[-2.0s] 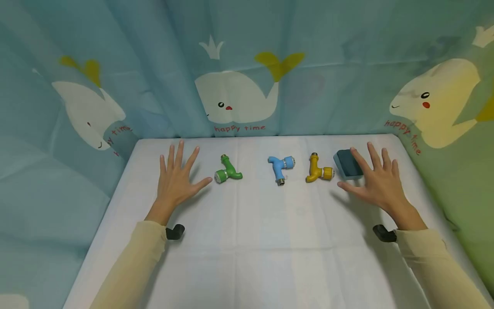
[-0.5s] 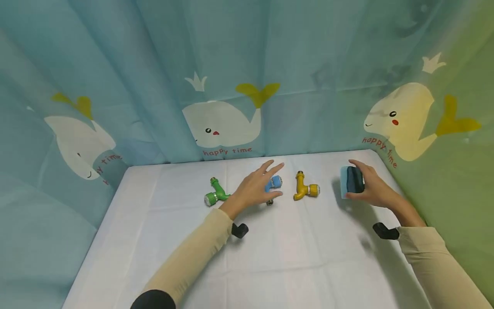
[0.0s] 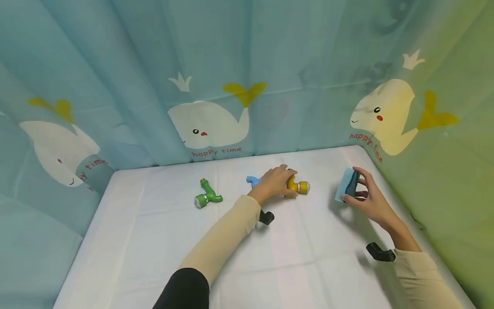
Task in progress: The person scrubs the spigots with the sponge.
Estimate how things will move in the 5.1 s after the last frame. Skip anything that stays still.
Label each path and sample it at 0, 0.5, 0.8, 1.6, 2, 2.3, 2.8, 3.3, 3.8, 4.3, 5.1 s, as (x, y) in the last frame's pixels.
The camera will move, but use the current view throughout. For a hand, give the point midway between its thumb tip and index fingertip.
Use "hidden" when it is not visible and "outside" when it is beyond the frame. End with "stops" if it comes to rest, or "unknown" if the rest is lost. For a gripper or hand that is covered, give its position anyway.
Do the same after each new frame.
blue sponge with dark scouring side: (347, 185) (348, 189) (349, 190) (285, 197) (282, 201) (283, 201) (273, 196) (270, 190) (265, 181) (258, 181) (269, 196)
yellow spigot: (296, 185) (303, 186) (296, 177) (268, 194) (266, 195) (265, 197) (257, 198) (248, 194) (247, 192) (247, 199) (244, 193)
left hand: (298, 183) (306, 185) (300, 173) (266, 192) (265, 194) (263, 194) (255, 195) (246, 192) (244, 190) (244, 191) (237, 190)
right hand: (350, 182) (351, 186) (352, 187) (284, 195) (279, 199) (279, 200) (270, 201) (262, 192) (260, 184) (254, 182) (263, 197)

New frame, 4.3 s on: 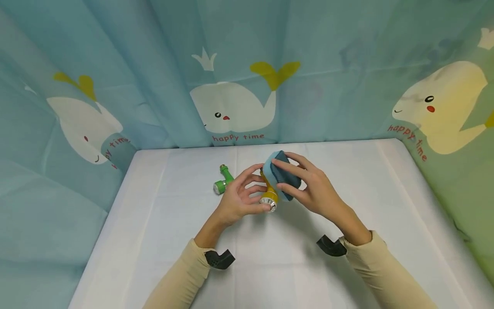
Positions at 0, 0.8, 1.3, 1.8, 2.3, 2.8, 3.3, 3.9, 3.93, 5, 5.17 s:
blue sponge with dark scouring side: (283, 176) (293, 193) (293, 190) (283, 197) (292, 179) (288, 177) (296, 184) (293, 183) (295, 181) (285, 191) (291, 190)
yellow spigot: (269, 194) (267, 188) (266, 190) (265, 176) (270, 197) (272, 201) (274, 207) (274, 206) (273, 205) (266, 196) (265, 190)
left hand: (266, 185) (260, 185) (260, 187) (264, 187) (265, 194) (268, 199) (274, 207) (273, 204) (272, 203) (261, 188) (259, 186)
right hand: (278, 176) (287, 194) (285, 194) (278, 204) (282, 184) (282, 175) (285, 183) (285, 184) (286, 184) (278, 195) (280, 194)

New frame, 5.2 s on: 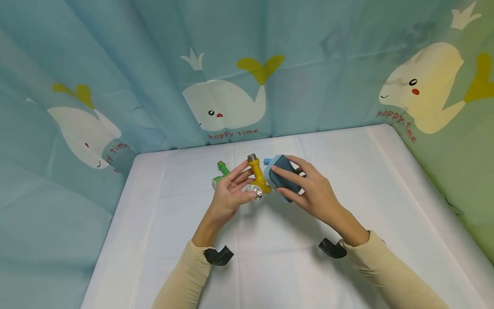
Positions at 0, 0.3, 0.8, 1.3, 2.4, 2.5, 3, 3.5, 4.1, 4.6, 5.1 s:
blue sponge with dark scouring side: (283, 178) (285, 182) (275, 187) (283, 185) (283, 187) (281, 188) (282, 183) (286, 196) (286, 195) (301, 188) (301, 194)
yellow spigot: (259, 179) (255, 177) (257, 179) (257, 183) (253, 182) (251, 181) (250, 181) (257, 187) (257, 187) (256, 186) (255, 191)
right hand: (273, 182) (279, 185) (274, 189) (281, 184) (279, 186) (278, 187) (281, 183) (280, 189) (278, 191) (294, 184) (296, 190)

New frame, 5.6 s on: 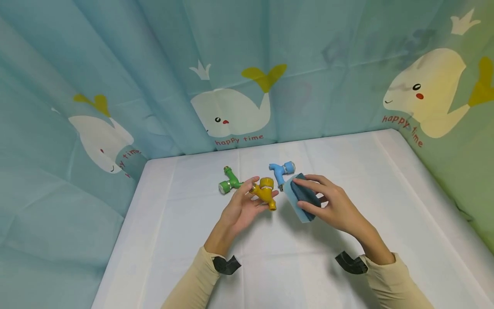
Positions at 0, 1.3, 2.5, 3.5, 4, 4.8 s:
blue sponge with dark scouring side: (302, 197) (281, 187) (282, 192) (287, 183) (263, 198) (271, 186)
yellow spigot: (265, 193) (261, 184) (261, 194) (260, 193) (255, 174) (250, 183)
left hand: (256, 179) (260, 186) (254, 196) (253, 195) (249, 187) (246, 179)
right hand: (296, 194) (273, 194) (276, 183) (277, 181) (258, 202) (267, 188)

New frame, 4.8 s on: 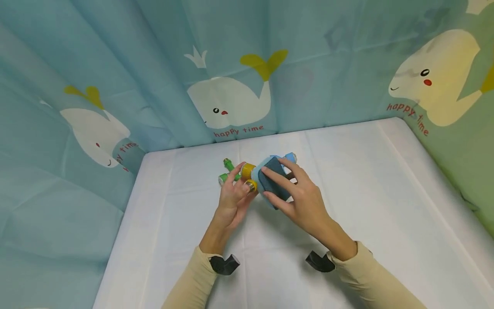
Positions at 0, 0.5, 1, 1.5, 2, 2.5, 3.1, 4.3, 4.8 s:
blue sponge with dark scouring side: (272, 179) (282, 174) (288, 172) (290, 173) (286, 175) (289, 174) (289, 169) (285, 172) (285, 191)
yellow spigot: (249, 177) (254, 178) (257, 177) (270, 189) (273, 195) (271, 194) (270, 193) (270, 196) (265, 188)
left hand: (245, 173) (245, 175) (247, 177) (270, 192) (276, 196) (272, 197) (271, 196) (270, 200) (267, 191)
right hand: (267, 181) (272, 176) (284, 170) (287, 172) (280, 178) (281, 184) (282, 180) (280, 174) (278, 184)

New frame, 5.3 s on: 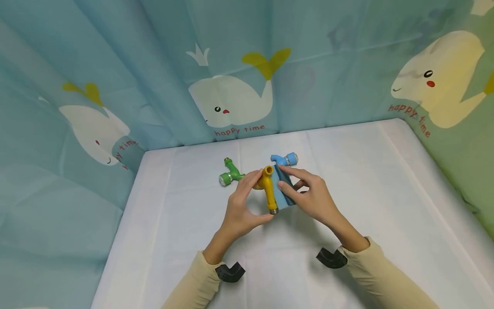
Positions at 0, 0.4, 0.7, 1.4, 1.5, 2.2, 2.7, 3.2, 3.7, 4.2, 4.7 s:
blue sponge with dark scouring side: (283, 187) (281, 191) (282, 190) (288, 177) (284, 185) (288, 190) (290, 188) (330, 180) (382, 182) (379, 186) (374, 186)
yellow spigot: (268, 188) (264, 186) (259, 184) (262, 193) (264, 196) (262, 193) (261, 189) (283, 176) (324, 165) stops
left hand: (268, 191) (264, 191) (261, 189) (261, 200) (261, 205) (259, 202) (258, 196) (287, 180) (328, 169) (336, 171) (306, 167)
right hand: (279, 178) (278, 183) (276, 188) (285, 171) (284, 173) (281, 186) (282, 185) (331, 174) (384, 175) (381, 179) (376, 179)

